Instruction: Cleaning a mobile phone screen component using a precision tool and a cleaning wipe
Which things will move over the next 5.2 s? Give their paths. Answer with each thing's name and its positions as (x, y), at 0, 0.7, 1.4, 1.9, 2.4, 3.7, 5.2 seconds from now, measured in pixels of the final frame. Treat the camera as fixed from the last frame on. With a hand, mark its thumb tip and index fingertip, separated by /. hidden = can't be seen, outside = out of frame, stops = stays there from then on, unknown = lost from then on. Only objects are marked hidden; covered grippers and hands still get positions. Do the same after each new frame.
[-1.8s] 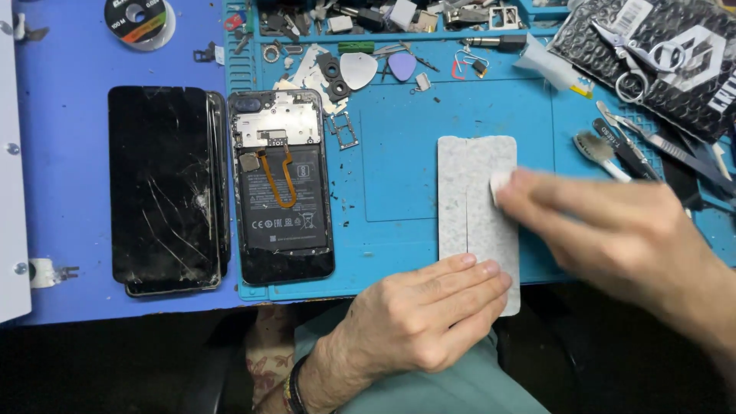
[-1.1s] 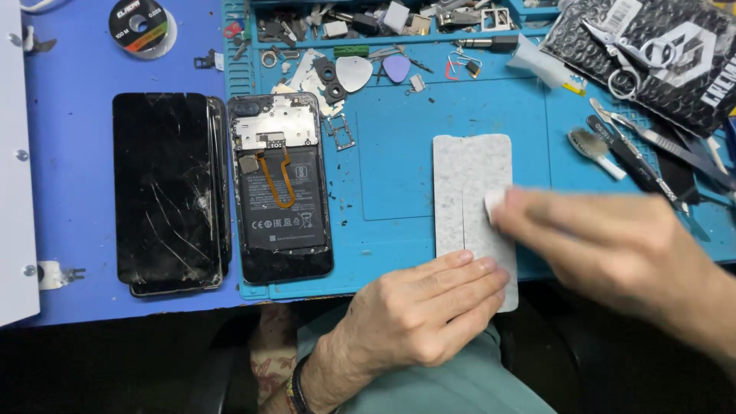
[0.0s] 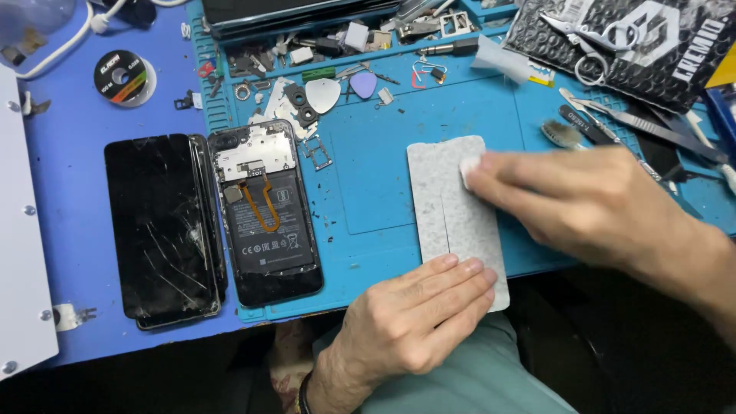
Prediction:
small white camera-lens cutout piece: (469, 171) (463, 163) (469, 172) (459, 185) (459, 209) (449, 231) (427, 221)
left hand: (479, 302)/(492, 295) (479, 300)/(491, 293) (484, 300)/(494, 294) (484, 305)/(496, 299) (479, 305)/(496, 296) (480, 301)/(491, 289) (439, 330)/(457, 315)
right hand: (515, 206)/(479, 192) (505, 199)/(474, 185) (516, 209)/(481, 193) (491, 200)/(468, 190) (492, 238)/(465, 219) (486, 248)/(455, 228) (467, 244)/(437, 226)

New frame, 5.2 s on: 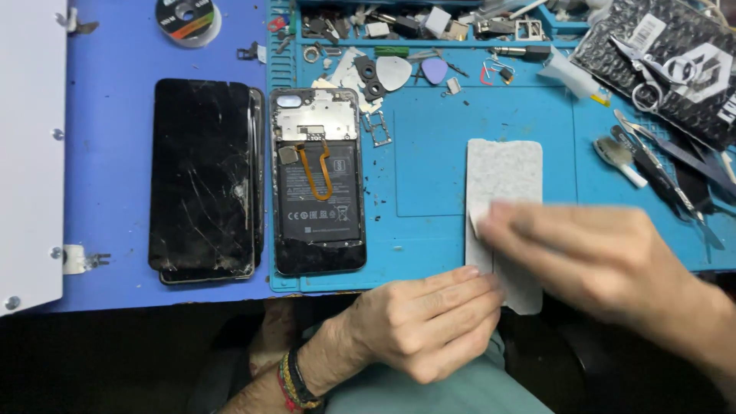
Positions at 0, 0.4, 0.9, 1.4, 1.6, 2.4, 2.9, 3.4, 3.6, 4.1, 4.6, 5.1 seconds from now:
small white camera-lens cutout piece: (480, 219) (469, 158) (474, 219) (473, 177) (474, 232) (474, 156) (477, 232) (466, 158) (474, 247) (478, 146) (474, 240) (479, 175)
left hand: (483, 326)/(496, 315) (480, 325)/(493, 315) (480, 325)/(491, 313) (490, 321)/(495, 309) (480, 324)/(493, 311) (485, 322)/(494, 312) (487, 321)/(496, 312) (493, 316)/(496, 309) (488, 319)/(496, 309) (494, 315)/(500, 307) (486, 322)/(493, 311) (493, 316)/(499, 308)
right hand: (519, 245)/(489, 224) (509, 199)/(479, 187) (517, 247)/(484, 223) (515, 213)/(481, 198) (524, 252)/(487, 230) (511, 208)/(481, 192) (523, 254)/(489, 231) (505, 200)/(479, 184) (516, 275)/(482, 244) (504, 185)/(478, 173) (512, 261)/(479, 239) (503, 199)/(481, 185)

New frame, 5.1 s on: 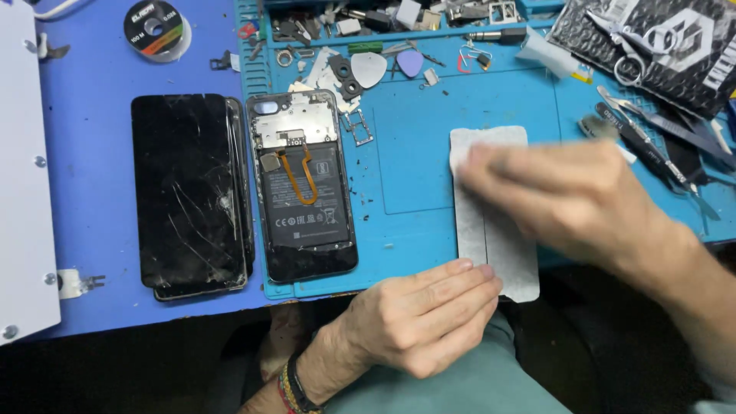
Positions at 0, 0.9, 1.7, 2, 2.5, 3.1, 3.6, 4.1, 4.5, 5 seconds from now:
small white camera-lens cutout piece: (462, 167) (467, 151) (481, 207) (484, 174) (476, 212) (471, 234) (470, 142) (486, 251) (498, 220) (495, 143)
right hand: (488, 190)/(465, 178) (507, 201)/(479, 185) (519, 233)/(491, 210) (512, 195)/(494, 181) (505, 237)/(480, 221) (506, 252)/(479, 230) (497, 188)/(475, 173) (521, 269)/(493, 243) (533, 246)/(504, 227) (518, 172)/(498, 166)

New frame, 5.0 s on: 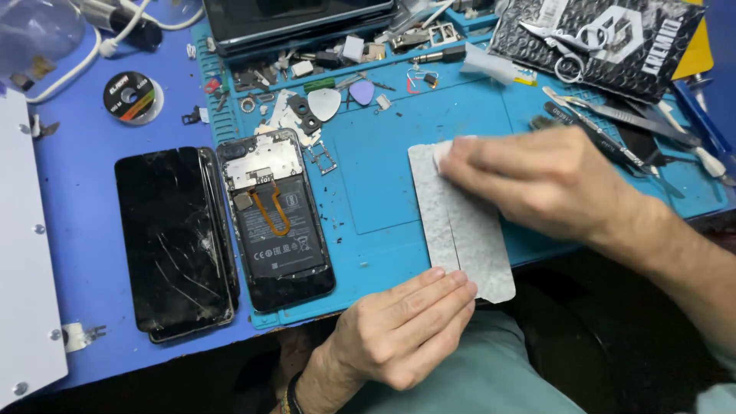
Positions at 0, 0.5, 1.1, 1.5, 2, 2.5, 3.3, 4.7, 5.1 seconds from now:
small white camera-lens cutout piece: (442, 155) (474, 252) (465, 170) (471, 193) (491, 246) (468, 171) (453, 144) (405, 152) (407, 154)
right hand: (468, 179)/(448, 176) (513, 265)/(482, 244) (503, 195)/(475, 189) (514, 216)/(479, 201) (534, 262)/(495, 244) (510, 203)/(482, 191) (491, 182)/(463, 169) (439, 182)/(413, 176) (440, 185)/(414, 177)

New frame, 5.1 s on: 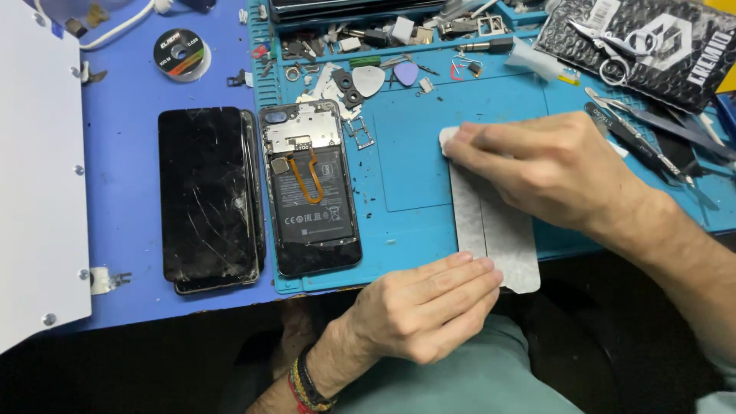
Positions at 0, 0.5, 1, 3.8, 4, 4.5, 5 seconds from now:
small white camera-lens cutout piece: (447, 139) (472, 242) (464, 155) (521, 185) stops
left hand: (487, 302)/(491, 296) (487, 310)/(498, 298) (489, 309)/(495, 301) (505, 296)/(506, 297) (503, 297)/(505, 296) (502, 299)/(505, 297) (498, 303)/(500, 307)
right hand: (478, 173)/(452, 162) (512, 254)/(478, 234) (504, 183)/(475, 174) unknown

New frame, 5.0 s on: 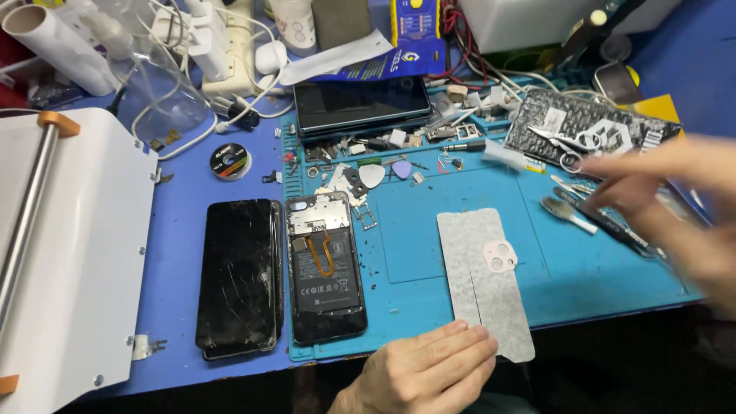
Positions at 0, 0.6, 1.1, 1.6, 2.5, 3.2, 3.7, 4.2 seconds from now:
small white camera-lens cutout piece: (499, 256) hidden hidden (481, 241) (487, 280) (489, 278) (486, 252) (467, 241)
left hand: (488, 361)/(490, 364) (483, 362)/(490, 358) (475, 363)/(486, 356) (475, 356)/(483, 351) (470, 362)/(481, 350) stops

